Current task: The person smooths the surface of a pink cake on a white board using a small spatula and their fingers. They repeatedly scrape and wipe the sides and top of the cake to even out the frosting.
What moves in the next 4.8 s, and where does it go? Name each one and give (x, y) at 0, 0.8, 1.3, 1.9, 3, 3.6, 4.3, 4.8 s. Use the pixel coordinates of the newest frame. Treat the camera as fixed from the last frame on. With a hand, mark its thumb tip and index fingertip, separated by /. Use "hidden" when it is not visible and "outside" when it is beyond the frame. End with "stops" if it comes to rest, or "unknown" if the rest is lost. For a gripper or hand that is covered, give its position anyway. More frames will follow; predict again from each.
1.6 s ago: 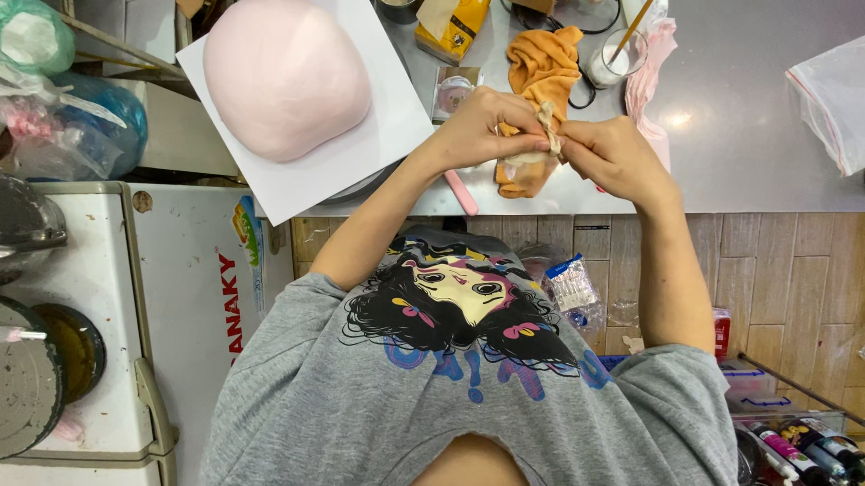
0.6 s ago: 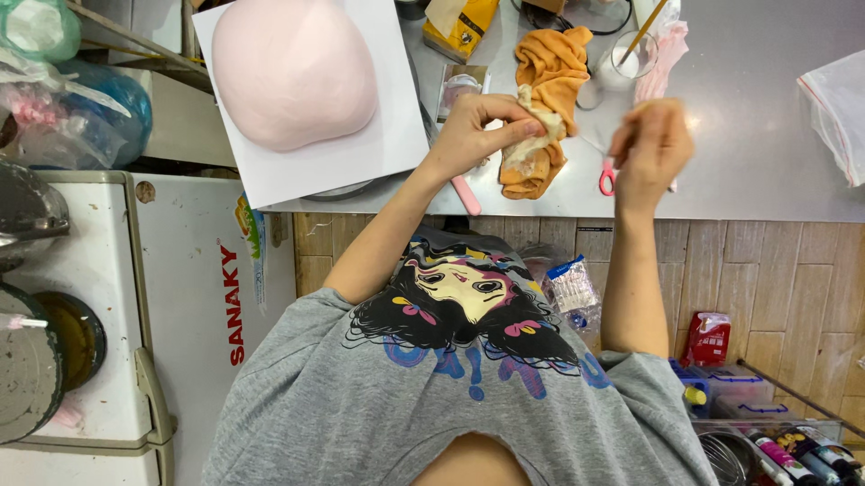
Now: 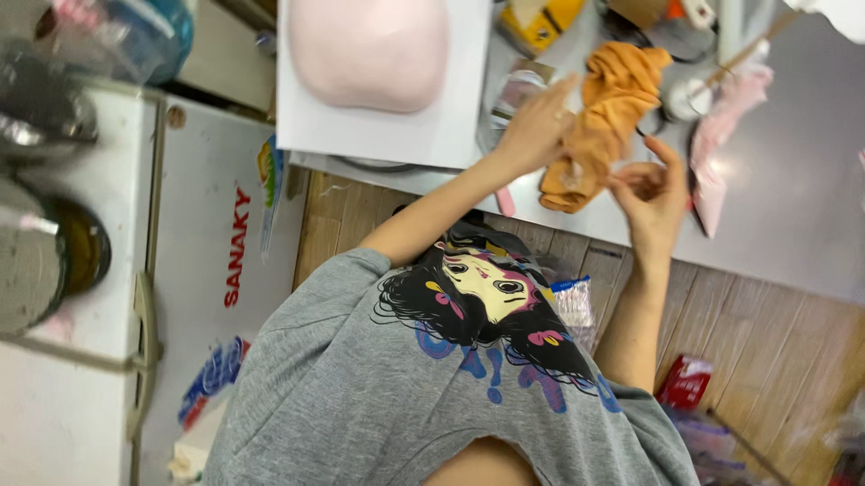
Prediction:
pink cake on white board: (369, 40) (431, 35) (435, 34) (433, 39) (423, 52) (424, 60) (442, 64) (444, 66)
clear plastic scraper sheet: (595, 178) (553, 23) (544, 12) (529, 20) (514, 48) (520, 72) (525, 102) (569, 113)
crumpled beige tissue: (646, 144) (601, 136) stops
left hand: (570, 146)/(564, 125) (458, 209)/(453, 168) (425, 197)/(417, 166) (453, 217)/(450, 186) (460, 219)/(459, 193) (471, 231)/(473, 200) (477, 243)/(484, 215) (470, 231)/(475, 204)
right hand: (617, 177)/(644, 146) (568, 36)/(566, 5) (561, 32)/(549, 2) (558, 56)/(536, 22) (539, 86)/(524, 53) (561, 110)/(540, 89) (544, 149)/(535, 120) (573, 153)/(580, 123)

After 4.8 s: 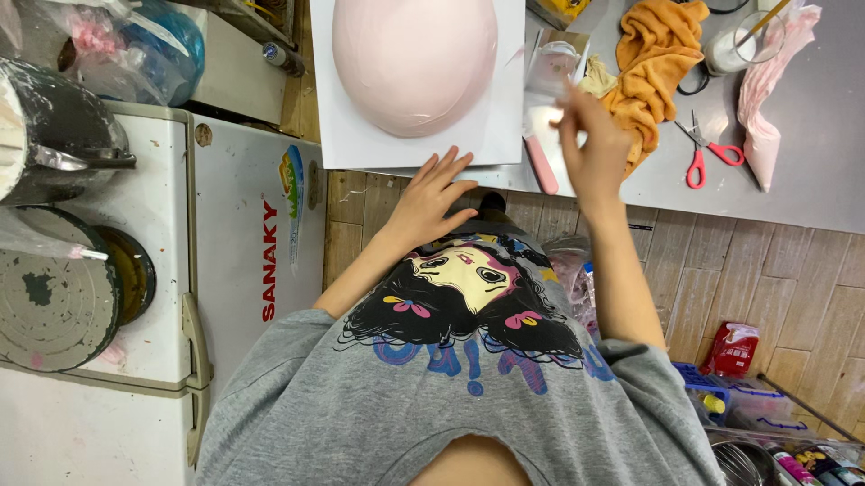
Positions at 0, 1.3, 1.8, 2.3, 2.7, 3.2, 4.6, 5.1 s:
pink cake on white board: (415, 54) (416, 51) (410, 51) (422, 42) (417, 36) (424, 30) (430, 1) (414, 22)
clear plastic scraper sheet: (551, 76) hidden (504, 45) (545, 43) outside (580, 25) (554, 90) (451, 31)
left hand: (473, 215)/(473, 187) (455, 205)/(449, 178) (491, 217)/(494, 192) (462, 207)/(462, 188) (474, 203)/(471, 181) (478, 196)/(476, 176) (384, 160)/(377, 130) (367, 161)/(360, 148)
right hand: (563, 116)/(564, 85) (548, 16)/outside (534, 91)/(518, 63) (570, 76)/(560, 48) (546, 44)/(520, 10) (610, 23)/(614, 16) (571, 80)/(579, 67) (482, 7)/outside

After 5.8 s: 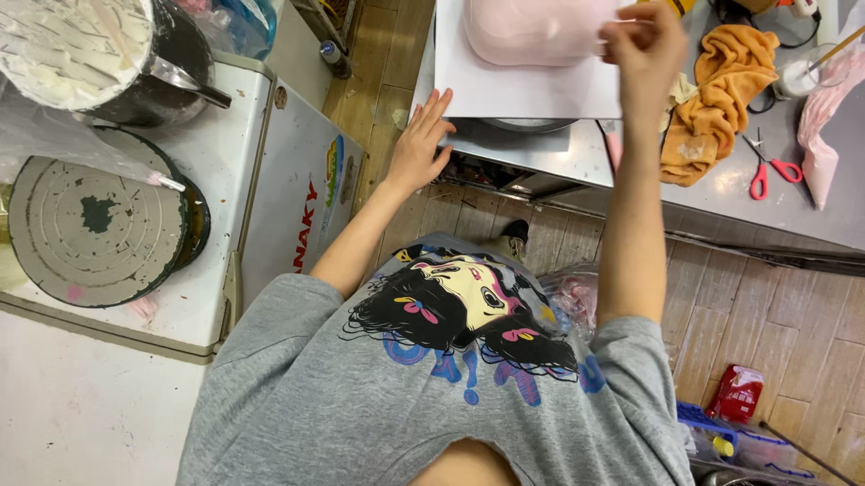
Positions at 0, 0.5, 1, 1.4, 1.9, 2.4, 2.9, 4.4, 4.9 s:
pink cake on white board: (543, 16) (551, 8) (557, 2) outside outside outside outside (551, 7) (549, 7)
clear plastic scraper sheet: (582, 32) (608, 24) (665, 30) (523, 32) (562, 23) (665, 11) (648, 23) (565, 85) (585, 90)
left hand: (448, 145)/(449, 135) (449, 140)/(450, 134) (450, 136)/(451, 133) (461, 142)/(461, 140) (458, 144)/(457, 142) (468, 149)/(465, 149) (477, 152)/(476, 135) (490, 165)/(491, 156) (492, 165)/(492, 157)
right hand: (616, 24)/(627, 18) (629, 10)/(642, 8) (685, 28)/(698, 24) (549, 44)/(560, 38) (591, 22)/(602, 15) (694, 14)/(707, 11) (668, 41)/(677, 35) (580, 98)/(590, 99) (603, 104)/(615, 101)

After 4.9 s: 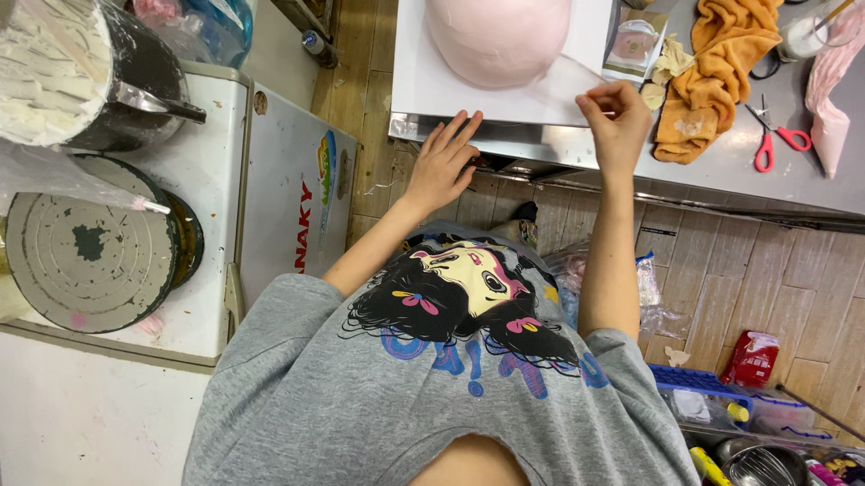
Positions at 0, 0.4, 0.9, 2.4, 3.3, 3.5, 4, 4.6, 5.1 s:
pink cake on white board: (497, 24) (494, 27) (493, 21) outside stops
clear plastic scraper sheet: (562, 84) (539, 76) (586, 38) (729, 120) hidden hidden (712, 113) (724, 87) (772, 48)
folded beige tissue: hidden hidden hidden hidden (687, 18) (675, 57) (668, 64) (644, 68) (656, 112)
left hand: (470, 168)/(469, 160) (453, 156)/(452, 150) (434, 130)/(426, 129) (568, 154)/(569, 121) (734, 20)/outside (731, 33)/(727, 7) (732, 65)/(709, 60) (693, 52)/(686, 66) (689, 101)/(679, 110)
right hand: (582, 98)/(594, 94) (565, 83)/(568, 80) (595, 68)/(600, 65) (728, 150)/(743, 138) (755, 48)/(751, 30) (739, 62)/(739, 44) (756, 83)/(753, 93) (753, 94)/(747, 102) (850, 68)/(836, 77)

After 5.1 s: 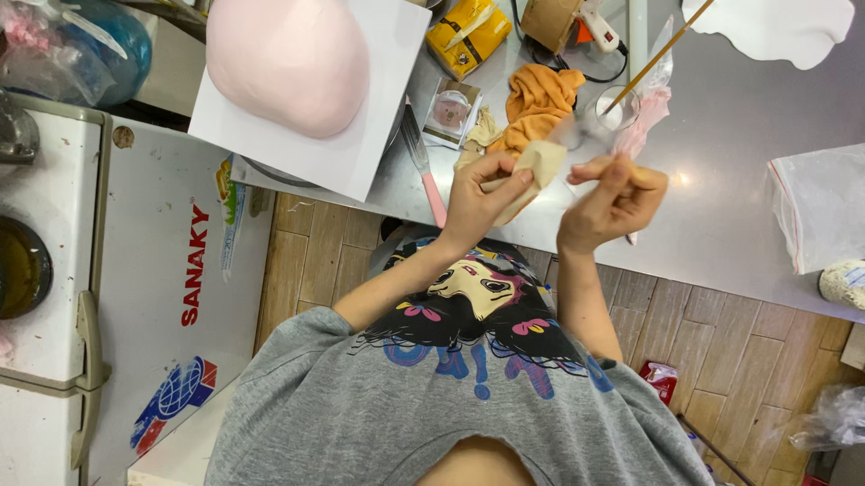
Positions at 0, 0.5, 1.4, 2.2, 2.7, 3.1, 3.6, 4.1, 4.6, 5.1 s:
pink cake on white board: (288, 59) (288, 59) (288, 59) (288, 59) (288, 59) (288, 59) (273, 40) (292, 48) (292, 55) (285, 66)
clear plastic scraper sheet: (574, 142) (572, 170) (357, 207) (308, 150) (290, 112) (279, 133) (283, 133) (293, 132) (289, 131) (276, 113)
folded beige tissue: (532, 173) (527, 153) (492, 176) stops
left hand: (524, 177)/(520, 183) (545, 173)/(538, 123) (339, 207)/(326, 206) (291, 134)/(276, 132) (273, 95)/(254, 91) (263, 116)/(251, 113) (264, 119)/(253, 118) (275, 124)/(264, 124) (262, 120)/(249, 117) (241, 99)/(228, 100)
right hand: (625, 164)/(621, 168) (591, 162)/(595, 139) (380, 219)/(382, 211) (327, 155)/(331, 161) (317, 121)/(321, 126) (301, 147)/(303, 147) (308, 148)/(305, 141) (316, 142)/(316, 140) (323, 138)/(319, 133) (314, 113)/(310, 111)

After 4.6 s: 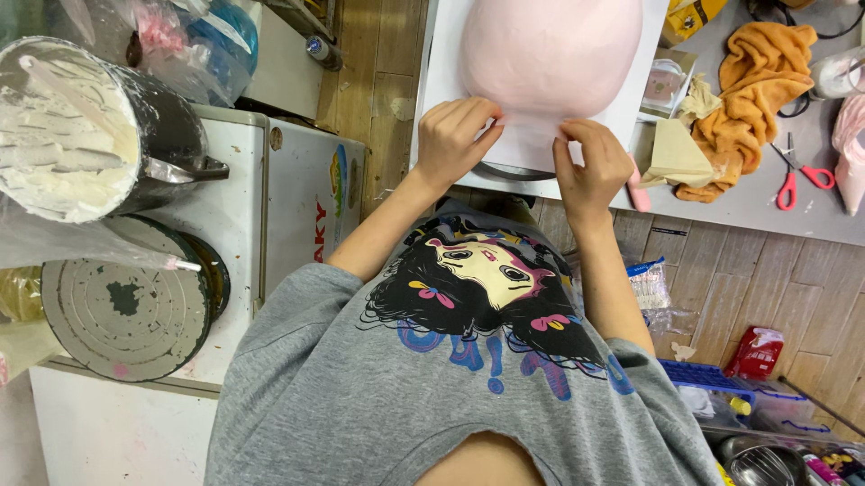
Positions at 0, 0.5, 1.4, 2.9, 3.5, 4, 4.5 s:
pink cake on white board: (550, 43) (515, 53) stops
clear plastic scraper sheet: (530, 130) (543, 114) outside (668, 161) (536, 182) (477, 150) (477, 147)
folded beige tissue: (677, 157) (677, 157) (677, 157) (659, 149) (646, 171) stops
left hand: (500, 119)/(492, 118) (505, 101)/(498, 104) (498, 6)/(502, 0) (624, 168)/(658, 126) (517, 182)/(514, 182) (452, 145)/(442, 145) (451, 142)/(443, 143)
right hand: (563, 134)/(569, 130) (579, 110)/(587, 109) outside (676, 203)/(657, 175) (555, 183)/(557, 172) (503, 144)/(504, 142) (502, 143)/(504, 138)

